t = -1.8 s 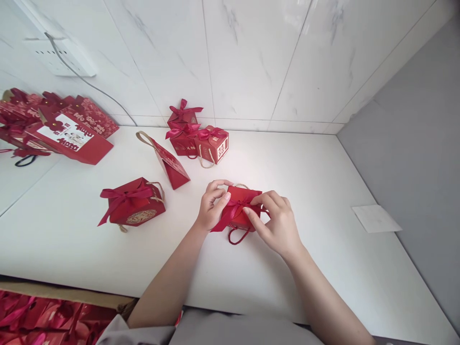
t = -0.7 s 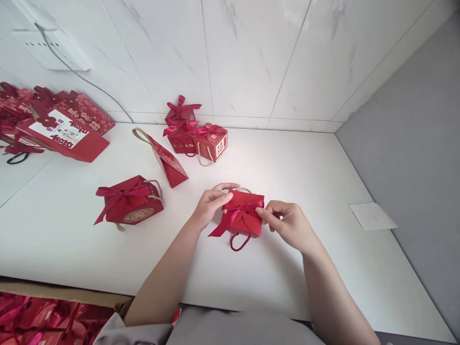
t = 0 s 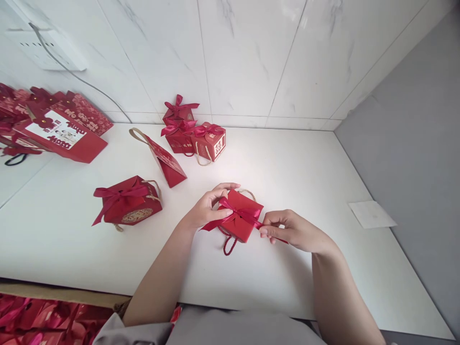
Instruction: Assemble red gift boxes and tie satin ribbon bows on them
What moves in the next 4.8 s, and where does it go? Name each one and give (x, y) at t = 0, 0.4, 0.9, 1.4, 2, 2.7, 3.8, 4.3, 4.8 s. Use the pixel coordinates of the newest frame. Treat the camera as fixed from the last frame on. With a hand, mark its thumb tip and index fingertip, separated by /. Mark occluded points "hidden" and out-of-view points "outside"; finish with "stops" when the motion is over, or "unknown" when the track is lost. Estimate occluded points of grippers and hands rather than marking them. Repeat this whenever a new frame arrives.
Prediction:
left hand: (234, 213)/(227, 210) (227, 198)/(220, 210) (209, 202)/(207, 212) (218, 225)/(217, 241) (220, 230)/(227, 233) (209, 219)/(204, 227) (232, 198)/(228, 215) (227, 197)/(220, 212) (226, 197)/(216, 214)
right hand: (262, 229)/(266, 239) (268, 242)/(274, 249) (268, 204)/(265, 214) (251, 203)/(252, 220) (248, 200)/(258, 213) (252, 187)/(255, 206) (257, 214)/(257, 220) (251, 205)/(257, 214) (251, 206)/(261, 214)

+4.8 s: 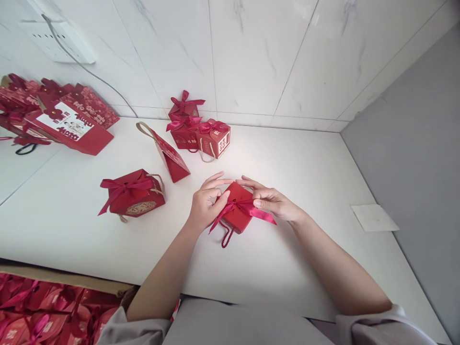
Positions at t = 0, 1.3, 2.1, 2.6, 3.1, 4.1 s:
red gift box with satin bow and red and gold cord handles: (236, 208) (237, 204) (232, 201) (227, 199) (223, 195) (226, 193)
left hand: (229, 193)/(217, 209) (219, 184)/(220, 202) (229, 195)/(216, 202) (224, 196)/(213, 199) (201, 178)/(213, 174) (205, 188)/(215, 173)
right hand: (253, 203)/(262, 212) (243, 227)/(236, 224) (260, 201)/(257, 196) (252, 210)/(252, 198) (247, 204)/(248, 193) (247, 204)/(246, 193)

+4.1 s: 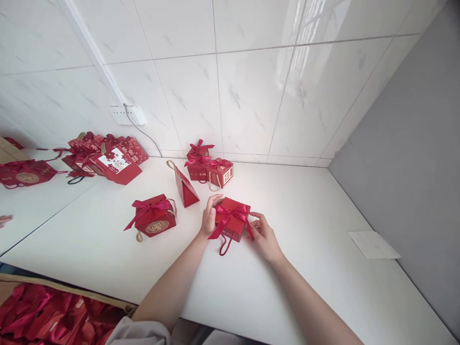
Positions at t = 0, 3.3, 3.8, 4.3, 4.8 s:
red gift box with satin bow and red and gold cord handles: (232, 219) (234, 234) stops
red gift box with satin bow and gold emblem: (155, 216) (155, 216) (155, 216) (155, 216) (199, 198)
triangular red floral box with gold loop: (186, 189) (186, 189) (186, 189) (186, 189) (194, 174)
red and white box with cartoon couple: hidden (37, 223) (37, 223) (128, 236) (177, 187)

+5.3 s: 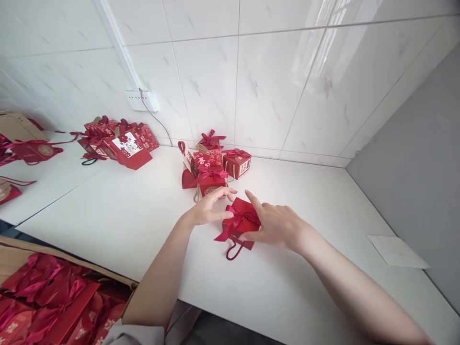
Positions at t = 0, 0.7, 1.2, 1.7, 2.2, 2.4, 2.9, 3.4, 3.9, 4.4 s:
red gift box with satin bow and red and gold cord handles: (242, 223) (233, 227) (232, 230) (230, 233) (231, 235) (230, 236) (230, 243) (229, 243) (230, 242) (232, 240)
left hand: (233, 215)/(233, 203) (228, 230)/(219, 220) (230, 214)/(217, 219) (231, 213)/(217, 219) (230, 214)/(219, 221) (229, 216)/(213, 220) (225, 228)/(218, 233) (227, 226)/(215, 229) (226, 223)/(215, 228) (226, 233)/(213, 228)
right hand: (239, 235)/(246, 194) (235, 218)/(235, 220) (238, 229)/(234, 227) (240, 232)/(234, 231) (242, 223)/(236, 224) (238, 223)/(235, 223) (236, 234)/(233, 233) (234, 237)/(233, 237) (235, 235)/(233, 235) (232, 234)/(233, 233)

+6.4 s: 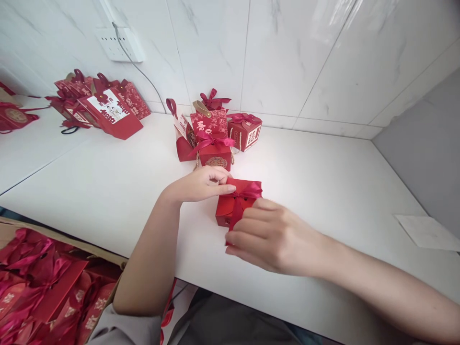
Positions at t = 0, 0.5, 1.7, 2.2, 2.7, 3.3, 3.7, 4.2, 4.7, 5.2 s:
red gift box with satin bow and red and gold cord handles: (238, 203) (240, 206) (239, 217) (239, 217) (241, 213) (254, 173) stops
right hand: (235, 238)/(243, 242) (267, 212)/(276, 223) (261, 204)/(263, 213) (261, 211)/(274, 219) (284, 170)/(272, 172) (285, 170)/(273, 174) (277, 196)/(281, 193) (265, 202)/(271, 196) (266, 207)/(263, 210) (267, 197)/(267, 192)

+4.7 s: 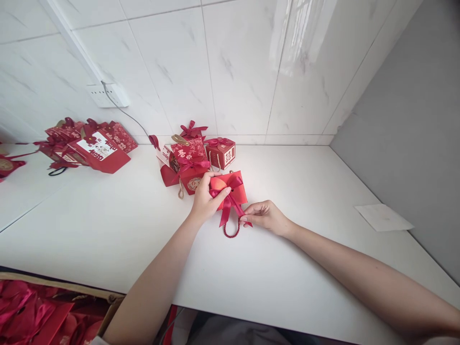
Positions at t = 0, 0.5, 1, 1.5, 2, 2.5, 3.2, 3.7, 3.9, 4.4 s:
red gift box with satin bow and red and gold cord handles: (229, 191) (230, 192) (239, 189) (242, 180) (244, 180) (249, 179) (235, 184) (238, 189) stops
left hand: (229, 189)/(221, 176) (233, 195)/(217, 167) (237, 211)/(225, 172) (227, 181)/(234, 173) (224, 178)/(232, 180) (221, 178)/(227, 175) (215, 175)/(233, 171) (219, 178)/(238, 177) (221, 177)/(240, 177) (222, 176)/(242, 176)
right hand: (243, 219)/(242, 223) (247, 210)/(247, 206) (252, 205)/(251, 179) (255, 194)/(253, 173) (256, 195)/(264, 171) (251, 198)/(268, 170) (250, 214)/(248, 189) (254, 199)/(248, 183) (254, 198)/(248, 187) (255, 196)/(248, 187)

